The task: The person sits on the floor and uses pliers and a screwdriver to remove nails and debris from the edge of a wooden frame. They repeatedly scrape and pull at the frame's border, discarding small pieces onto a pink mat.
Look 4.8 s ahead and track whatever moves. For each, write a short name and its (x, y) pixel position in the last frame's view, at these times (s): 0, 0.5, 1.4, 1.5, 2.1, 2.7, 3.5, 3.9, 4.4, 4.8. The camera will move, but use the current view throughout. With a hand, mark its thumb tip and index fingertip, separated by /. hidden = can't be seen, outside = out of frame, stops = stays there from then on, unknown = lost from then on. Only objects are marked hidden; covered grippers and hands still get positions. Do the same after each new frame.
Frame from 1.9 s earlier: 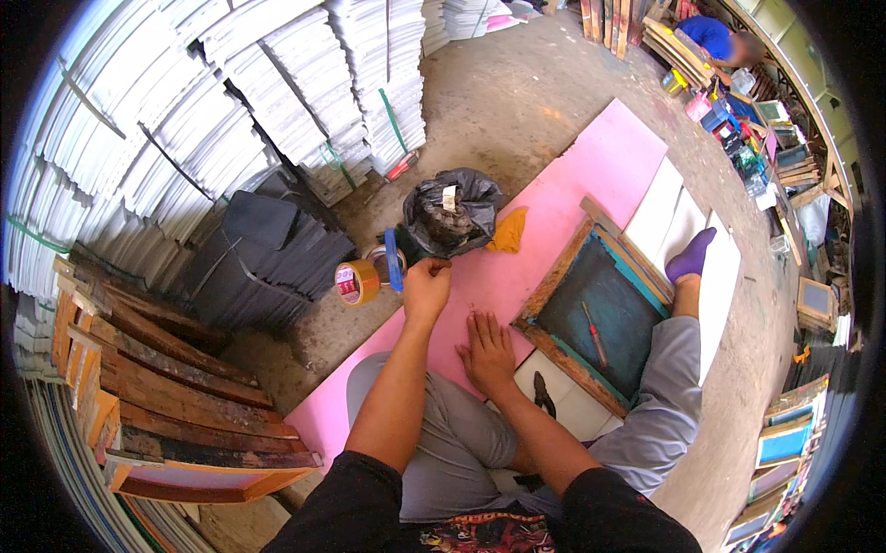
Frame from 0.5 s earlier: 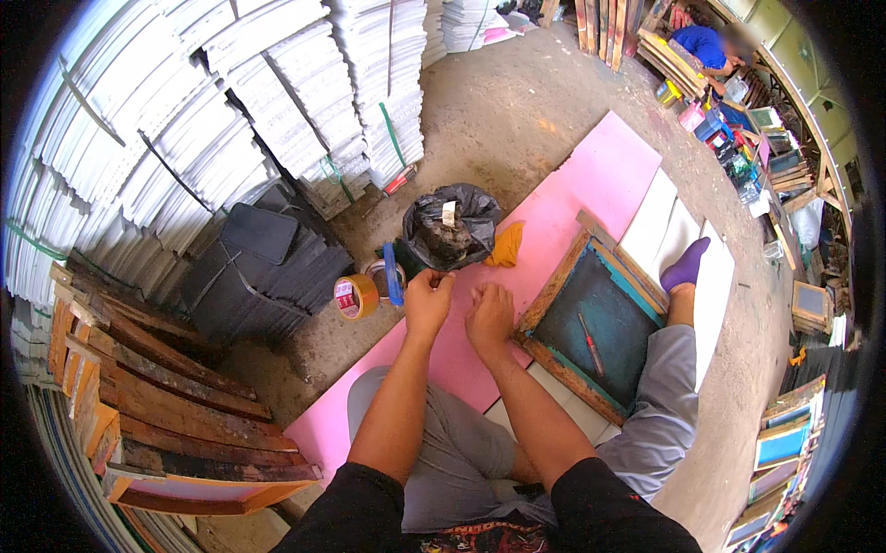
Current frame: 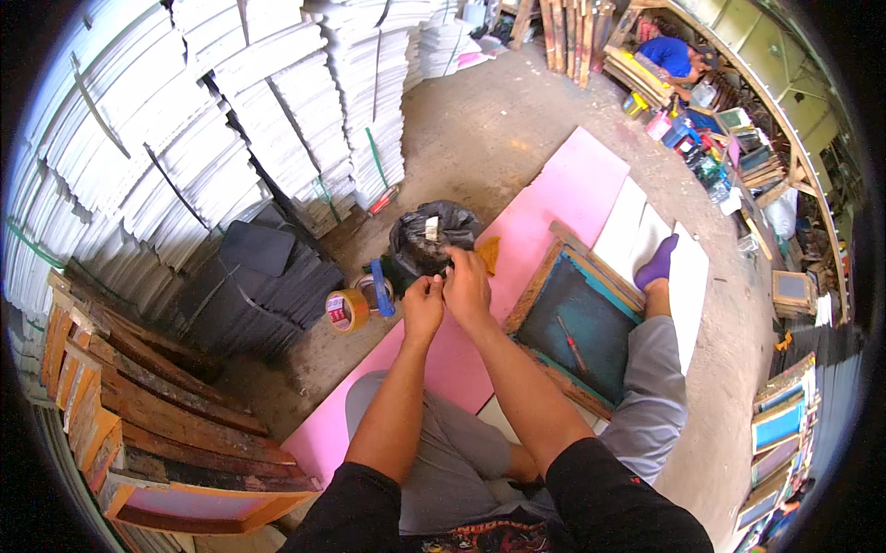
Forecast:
red-handled screwdriver: (572, 343) (572, 343) (568, 339) (567, 340) (533, 345) (522, 359) (522, 359) (524, 361) (520, 353) (517, 353)
left hand: (437, 274)/(442, 285) (448, 294)/(453, 297) (494, 321)/(484, 322) (494, 320)/(483, 323) (490, 346)/(481, 339) (493, 341)/(487, 336) (491, 340)/(480, 338) (485, 346)/(479, 344) (487, 347)/(477, 346) (488, 351)/(476, 351)
right hand: (446, 265)/(450, 255) (485, 378)/(500, 361) (553, 353)/(566, 344) (555, 352)/(567, 344) (530, 363)/(534, 345) (520, 370)/(523, 360) (518, 374)/(522, 354) (524, 371)/(528, 366) (517, 370)/(519, 354) (515, 378)/(517, 359)

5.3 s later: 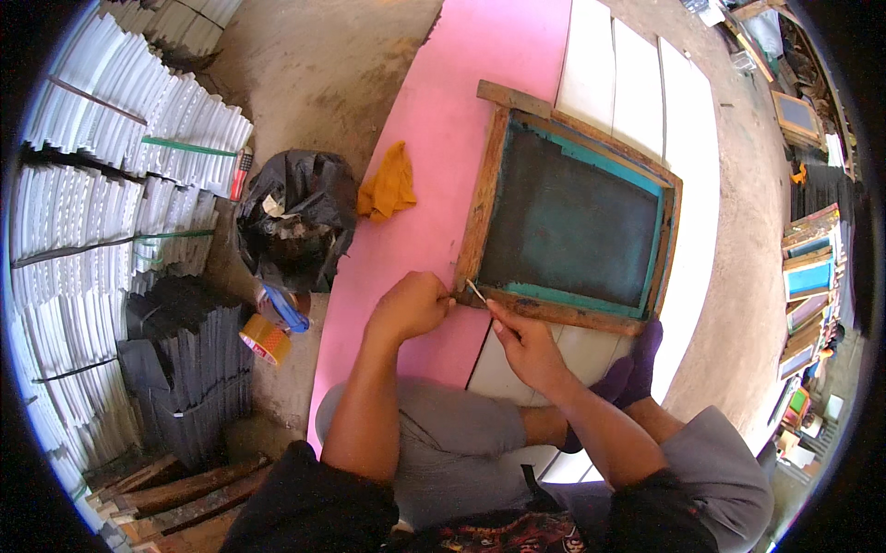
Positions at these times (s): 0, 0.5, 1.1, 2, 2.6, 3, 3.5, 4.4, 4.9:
red-handled screwdriver: (493, 310) (489, 308) (500, 304) (485, 299) (485, 300) (488, 296) (498, 286) stops
right hand: (491, 329)/(486, 301) (492, 321)/(485, 297) (503, 314)/(496, 293) (492, 322)/(485, 287) (487, 324)/(483, 293) (488, 312)/(487, 285) (499, 301)/(493, 277) stops

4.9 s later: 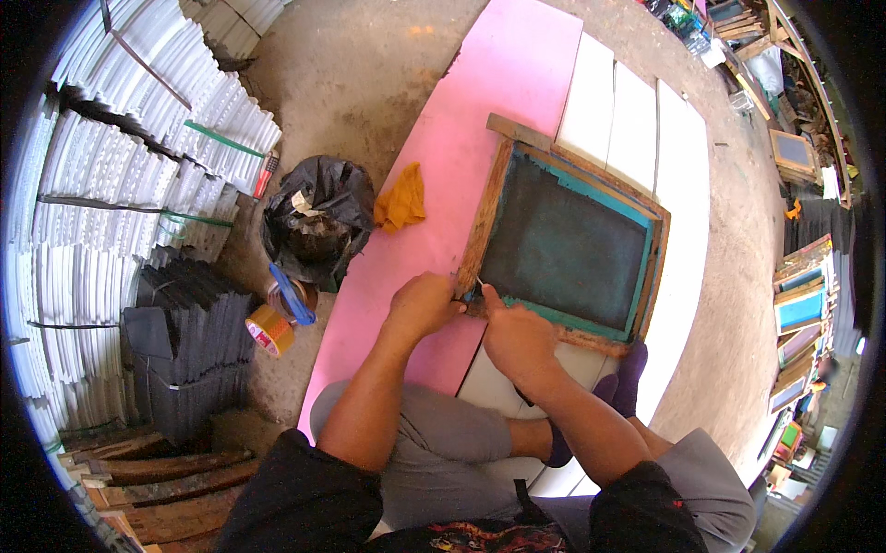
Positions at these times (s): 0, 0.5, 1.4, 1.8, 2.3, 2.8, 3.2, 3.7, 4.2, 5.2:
red-handled screwdriver: (490, 299) (493, 293) (501, 286) (504, 282) (502, 283) (494, 290) (498, 283) (500, 281) (502, 282) (502, 272)
left hand: (463, 310)/(443, 302) (460, 308)/(445, 295) (458, 310)/(444, 299) (461, 308)/(442, 303) (463, 306)/(444, 301) (456, 311)/(443, 297) (460, 306)/(444, 297) (461, 306)/(446, 296) (460, 307)/(441, 302) (480, 291)/(452, 281)
right hand: (493, 317)/(493, 291) (499, 315)/(492, 283) (507, 295)/(495, 282) (512, 293)/(502, 277) (509, 296)/(501, 276) (501, 310)/(494, 277) (505, 295)/(499, 274) (506, 296)/(495, 273) (505, 289)/(492, 271) (511, 289)/(504, 270)

